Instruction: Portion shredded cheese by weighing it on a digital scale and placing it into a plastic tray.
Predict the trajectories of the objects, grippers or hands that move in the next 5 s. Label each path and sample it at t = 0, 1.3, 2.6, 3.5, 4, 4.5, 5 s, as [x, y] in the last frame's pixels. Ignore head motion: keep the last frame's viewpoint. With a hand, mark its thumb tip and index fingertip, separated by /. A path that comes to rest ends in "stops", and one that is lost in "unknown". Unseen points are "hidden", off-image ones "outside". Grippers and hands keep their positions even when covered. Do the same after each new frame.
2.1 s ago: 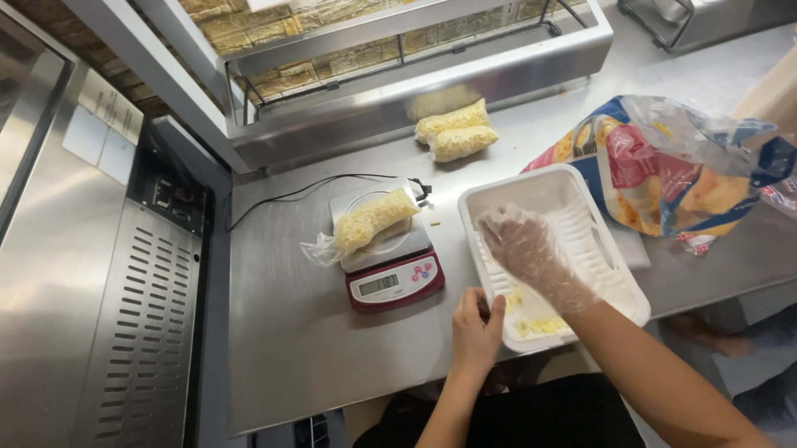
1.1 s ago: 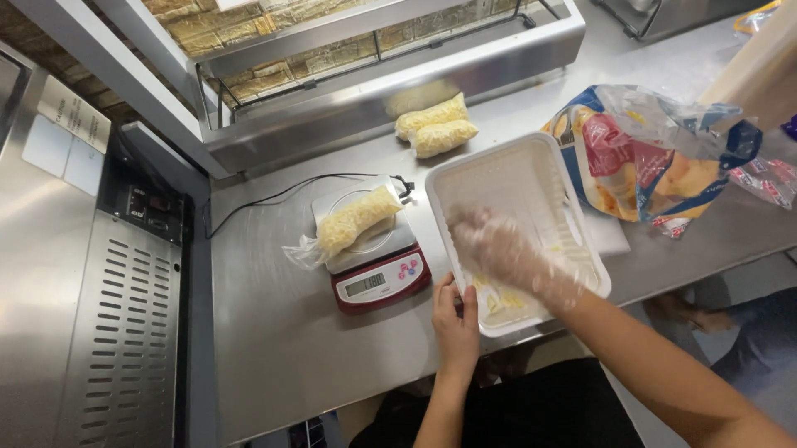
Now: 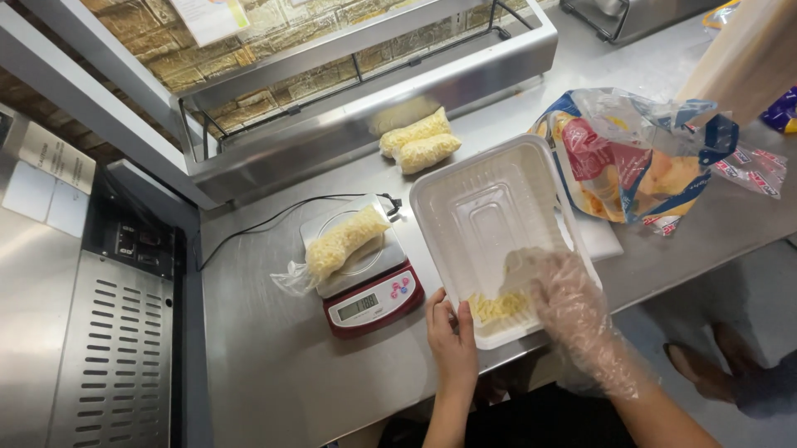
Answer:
white plastic tray: [501, 241] [493, 236] [495, 249] [497, 262] stops
small clear bag of shredded cheese: [345, 241] [345, 241] [345, 241] [345, 241] [345, 241] [343, 244] [350, 222]
handful of shredded cheese: [498, 307] [483, 309] hidden hidden [531, 266] [551, 274] hidden
left hand: [462, 306]/[460, 314] [459, 304]/[457, 312] [453, 298]/[454, 317] [440, 303]/[444, 314] [265, 300]/[264, 293] [296, 277]/[287, 259] [316, 203]/[318, 202]
right hand: [531, 286]/[529, 261] [507, 293]/[509, 280] [475, 349]/[464, 315] [480, 264]/[494, 297] [528, 239]/[516, 244] [533, 240]/[540, 257] [546, 233]/[570, 264]

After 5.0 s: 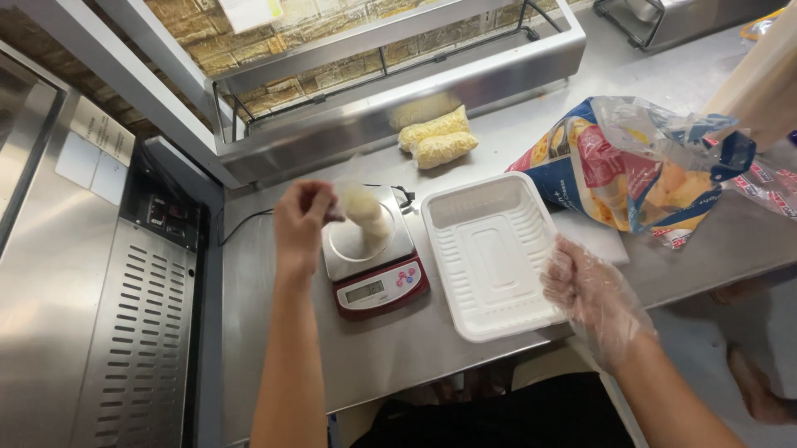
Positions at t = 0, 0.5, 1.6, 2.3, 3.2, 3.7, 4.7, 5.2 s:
small clear bag of shredded cheese: [362, 209] [513, 237] [528, 258] [521, 253] [509, 252] [391, 209] [359, 223] [359, 223]
left hand: [332, 189]/[334, 189] [496, 206]/[492, 200] [541, 265]/[530, 225] [537, 258]/[527, 220] [533, 254]/[518, 214] [356, 187]/[377, 187] [300, 290]/[283, 284] [304, 293]/[296, 286]
right hand: [550, 234]/[570, 266] [518, 187]/[527, 221] [554, 182]/[538, 198] [585, 172]/[514, 203] [533, 227]/[519, 212] [569, 266]/[562, 270] [574, 279]/[565, 283] [572, 277]/[563, 284]

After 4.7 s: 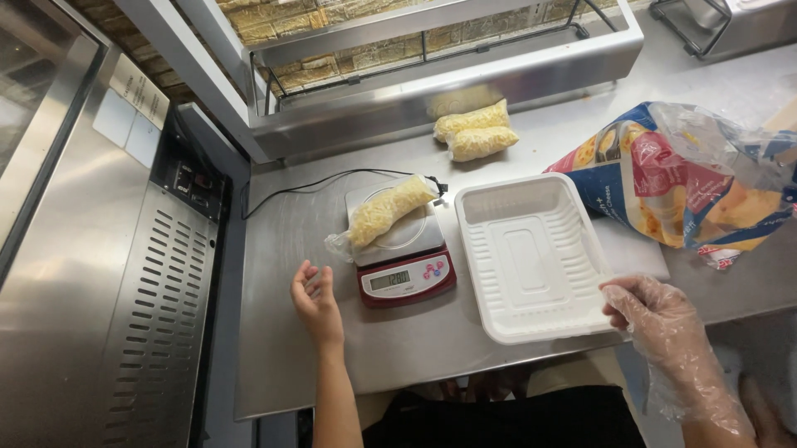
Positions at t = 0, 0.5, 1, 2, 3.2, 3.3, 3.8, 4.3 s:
small clear bag of shredded cheese: [389, 210] [389, 210] [389, 210] [389, 210] [546, 252] [553, 254] [540, 255] [558, 264]
large printed cheese bag: [679, 177] [679, 177] [666, 166] [673, 173] [702, 175] stops
left hand: [323, 271]/[305, 263] [326, 275]/[319, 267] [328, 272]/[325, 266] [327, 269]/[326, 261] [530, 211]/[525, 219] [537, 220]/[532, 226] [566, 290]/[540, 218] [566, 292]/[555, 267]
right hand: [611, 289]/[601, 292] [609, 287]/[598, 292] [707, 200]/[698, 191] [688, 156]/[685, 159] [538, 266]/[541, 256] [552, 262]/[558, 260] [545, 245]/[556, 257] [562, 251]/[589, 265]

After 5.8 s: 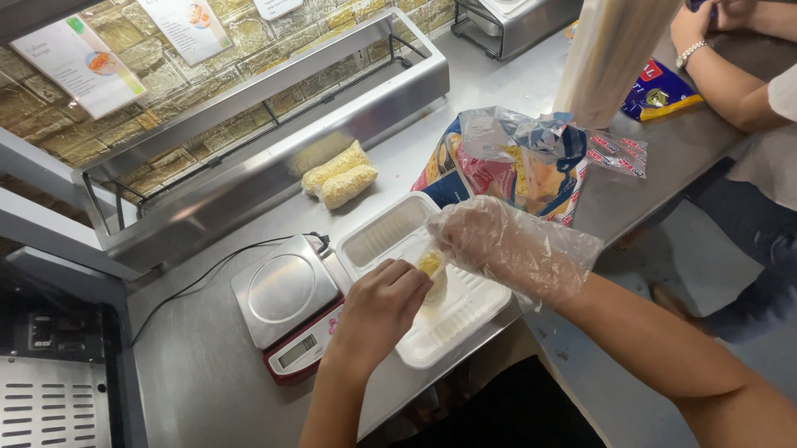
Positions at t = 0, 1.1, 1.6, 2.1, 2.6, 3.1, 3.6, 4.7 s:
small clear bag of shredded cheese: [431, 276] [431, 276] [424, 279] [424, 274] [420, 274] [420, 276] [426, 275] [415, 280]
large printed cheese bag: [508, 163] [496, 164] [505, 164] [507, 162] [494, 169] [492, 171] [482, 177] [482, 177]
handful of shredded cheese: hidden hidden hidden hidden [520, 168] [525, 171] [525, 195] [410, 251]
left hand: [429, 281]/[426, 286] [420, 286]/[421, 248] [415, 284]/[416, 248] [414, 278]/[410, 245] [417, 274]/[410, 245] [411, 267]/[398, 237] [429, 274]/[410, 236] [415, 275]/[395, 238]
right hand: [437, 239]/[443, 234] [479, 150]/[474, 149] [498, 196]/[498, 177] [505, 149]/[498, 160] [510, 150]/[500, 161] [521, 153]/[514, 161] [526, 162]/[521, 167] [407, 206]/[388, 222]

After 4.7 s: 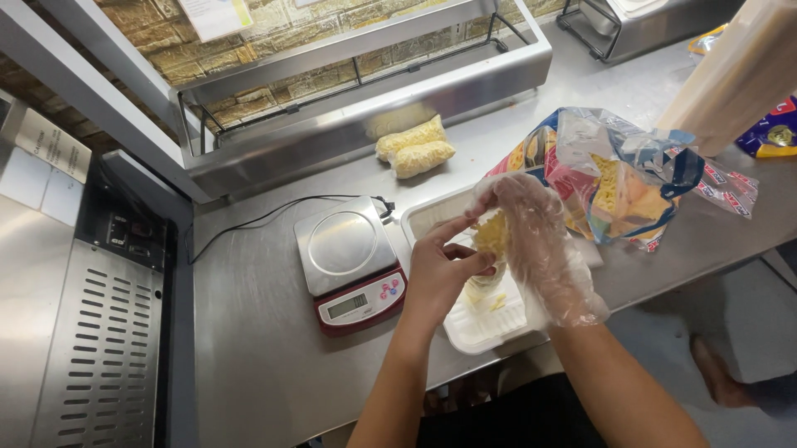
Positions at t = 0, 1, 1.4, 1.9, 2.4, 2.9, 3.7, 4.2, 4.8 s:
small clear bag of shredded cheese: [487, 264] [480, 246] [480, 241] [470, 240] [474, 239] [479, 241] [474, 246] [483, 249] [492, 275]
left hand: [494, 257]/[476, 217] [469, 254]/[461, 213] [474, 246]/[464, 204] [487, 264]/[444, 194] [505, 252]/[480, 235] [506, 252]/[479, 230] [498, 242]/[480, 235] [506, 234]/[497, 230] [469, 195]/[486, 238]
right hand: [504, 186]/[477, 199] [499, 218]/[498, 224] [513, 210]/[511, 211] [491, 245]/[488, 241] [460, 247]/[485, 246] [487, 224]/[496, 215] [476, 241]/[484, 240] [471, 224]/[491, 235] [453, 304]/[468, 244]

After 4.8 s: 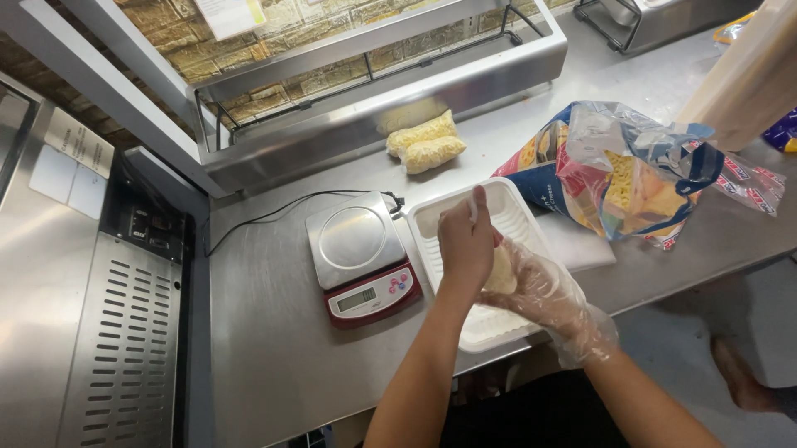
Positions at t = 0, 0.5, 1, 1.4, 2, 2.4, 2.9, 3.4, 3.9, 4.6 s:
small clear bag of shredded cheese: [501, 269] [419, 254] [338, 245] [345, 231] [345, 231] [346, 229] [434, 263] [616, 265] [628, 243] [621, 238]
left hand: [478, 187]/[494, 231] [362, 221]/[381, 221] [304, 269]/[298, 264] [277, 275]/[269, 273] [272, 274]/[276, 272] [294, 267]/[294, 263] [444, 199]/[440, 205] [614, 179]/[611, 171] [574, 184]/[584, 173] [661, 221]/[628, 199]
right hand: [461, 297]/[478, 237] [447, 287]/[444, 237] [369, 237]/[349, 215] [466, 229]/[457, 203] [562, 272]/[560, 254] [551, 278]/[547, 262] [471, 302]/[487, 231] [612, 197]/[610, 211] [630, 180]/[615, 201] [622, 172]/[599, 185]

